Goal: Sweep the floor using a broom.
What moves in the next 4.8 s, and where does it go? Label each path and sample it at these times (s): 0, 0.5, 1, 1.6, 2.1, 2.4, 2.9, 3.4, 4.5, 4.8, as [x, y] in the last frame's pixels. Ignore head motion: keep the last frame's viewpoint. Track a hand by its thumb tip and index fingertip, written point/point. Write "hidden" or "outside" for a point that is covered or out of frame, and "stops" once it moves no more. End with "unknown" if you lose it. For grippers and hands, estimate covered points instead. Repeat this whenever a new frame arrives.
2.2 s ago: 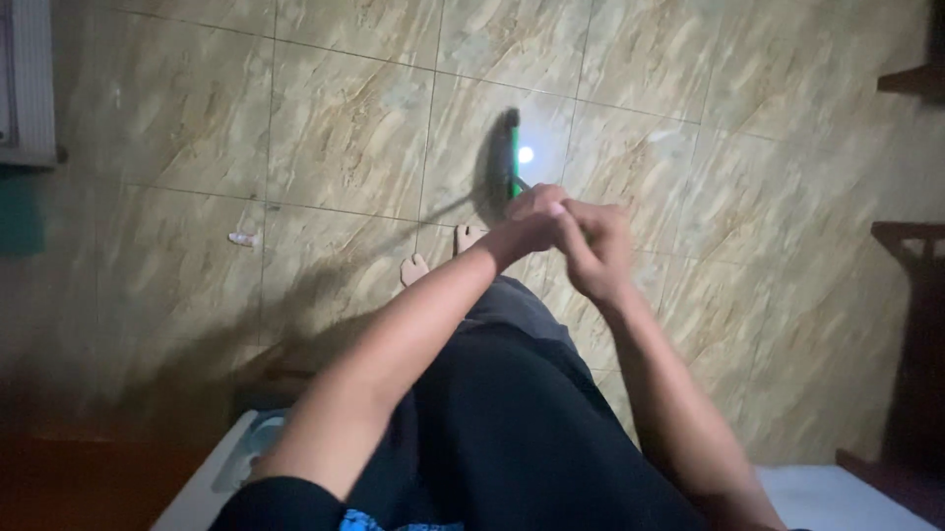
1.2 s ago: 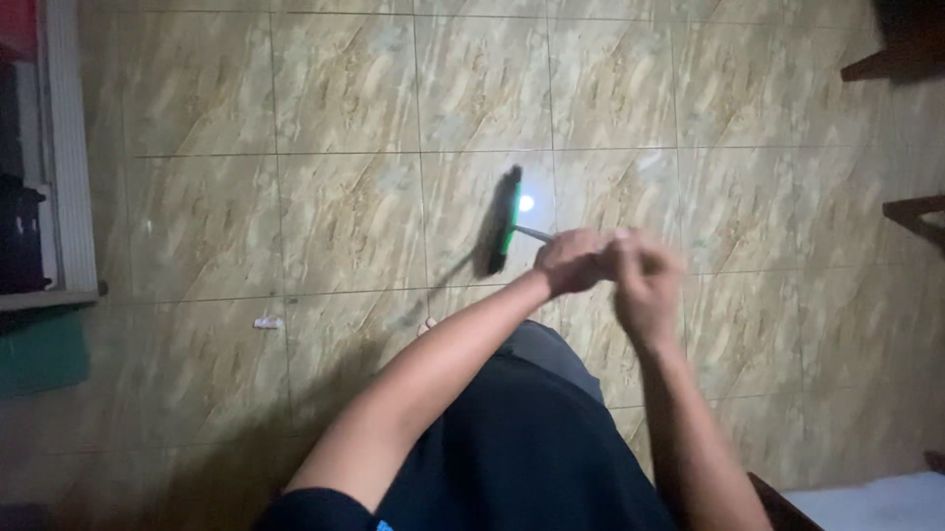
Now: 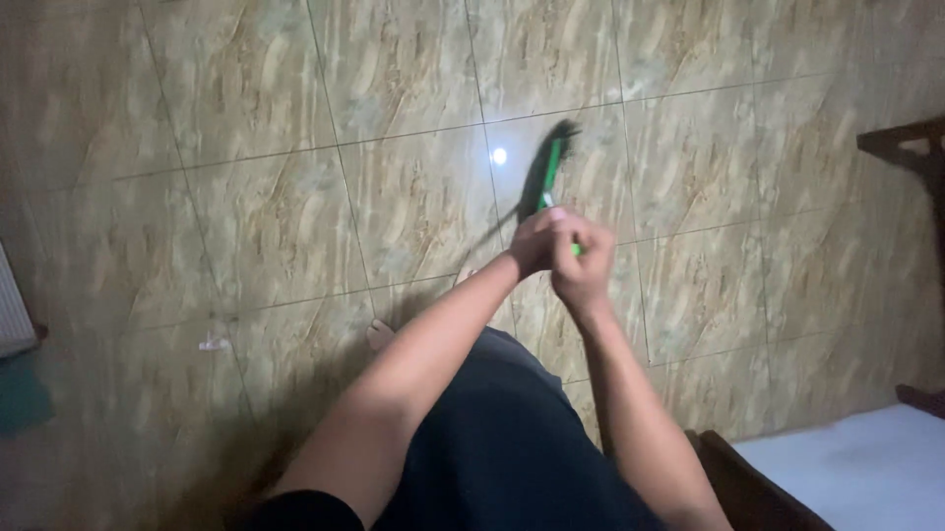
green broom with black bristles: [548, 199] [372, 259] [525, 341] [673, 316] [759, 347] [812, 394] [711, 340] outside outside [782, 530]
left hand: [584, 245]/[579, 245] [435, 265]/[430, 263] [578, 365]/[583, 345] [682, 353]/[672, 340] [780, 403]/[767, 397] [778, 444]/[777, 431] [706, 390]/[689, 377] outside outside [714, 528]/[709, 521]
right hand: [558, 217]/[545, 232] [394, 271]/[399, 283] [656, 394]/[620, 423] [725, 341]/[708, 346] [923, 438]/[885, 450] [854, 445]/[846, 435] [766, 421]/[756, 411] outside outside outside

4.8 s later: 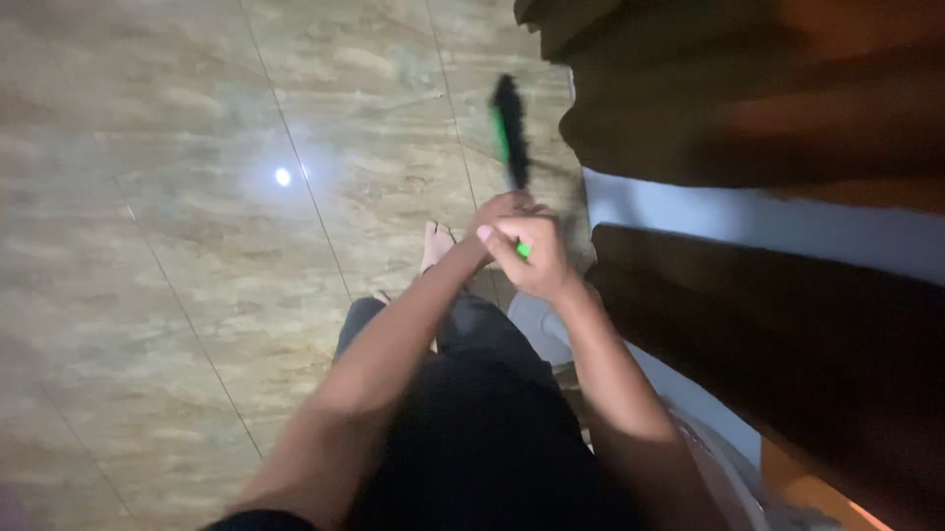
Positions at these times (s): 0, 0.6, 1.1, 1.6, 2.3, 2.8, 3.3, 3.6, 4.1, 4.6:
green broom with black bristles: [517, 180] [398, 337] [379, 372] [488, 373] [411, 363] [545, 357] [349, 389] [309, 415] [215, 376] [37, 456]
left hand: [538, 224]/[537, 216] [516, 345]/[504, 331] [453, 363]/[443, 354] [576, 387]/[559, 387] [448, 371]/[440, 359] [597, 393]/[583, 374] [409, 363]/[404, 353] [403, 356]/[390, 352] [304, 350]/[294, 334] [185, 372]/[189, 374]
right hand: [483, 229]/[506, 251] [491, 439]/[497, 473] [413, 412]/[416, 409] [569, 477]/[562, 485] [418, 447]/[441, 443] [561, 419]/[569, 431] [370, 436]/[396, 425] [380, 480]/[396, 480] [227, 446]/[255, 438] outside

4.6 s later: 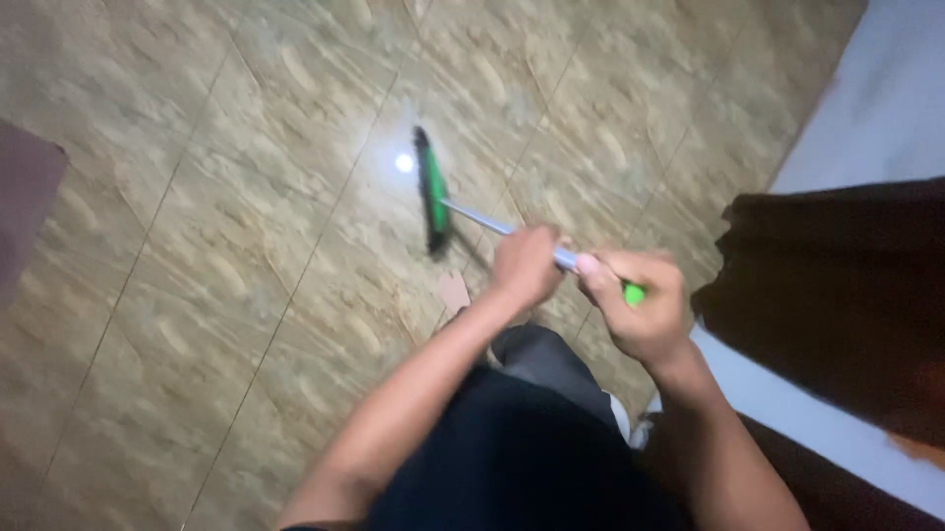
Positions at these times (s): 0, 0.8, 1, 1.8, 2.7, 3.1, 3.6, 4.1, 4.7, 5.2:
green broom with black bristles: [492, 223] [474, 145] [599, 37] outside outside outside outside outside outside outside
left hand: [567, 249]/[553, 252] [547, 159]/[533, 167] [667, 85]/[650, 86] outside/[586, 4] outside outside outside outside outside outside
right hand: [585, 262]/[580, 280] [573, 142]/[588, 167] [706, 24]/[721, 64] outside outside outside outside outside outside outside

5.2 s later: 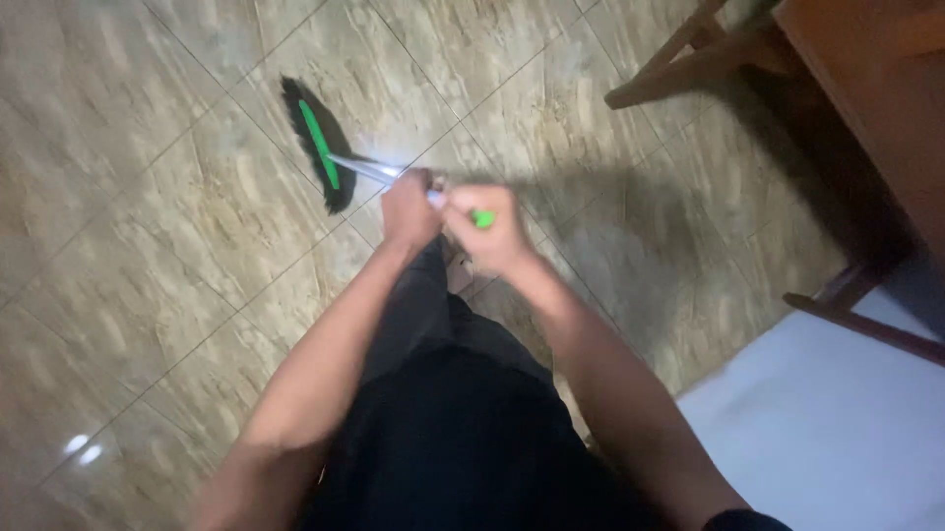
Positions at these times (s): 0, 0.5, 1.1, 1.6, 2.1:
green broom with black bristles: [376, 173] [530, 29] [290, 87] [343, 98] [380, 140]
left hand: [457, 194]/[438, 190] [574, 108]/[573, 96] [386, 135]/[377, 120] [471, 87]/[462, 76] [465, 121]/[452, 113]
right hand: [447, 208]/[463, 225] [511, 48]/[534, 80] [324, 95]/[339, 110] outside/[494, 21] [405, 107]/[436, 135]

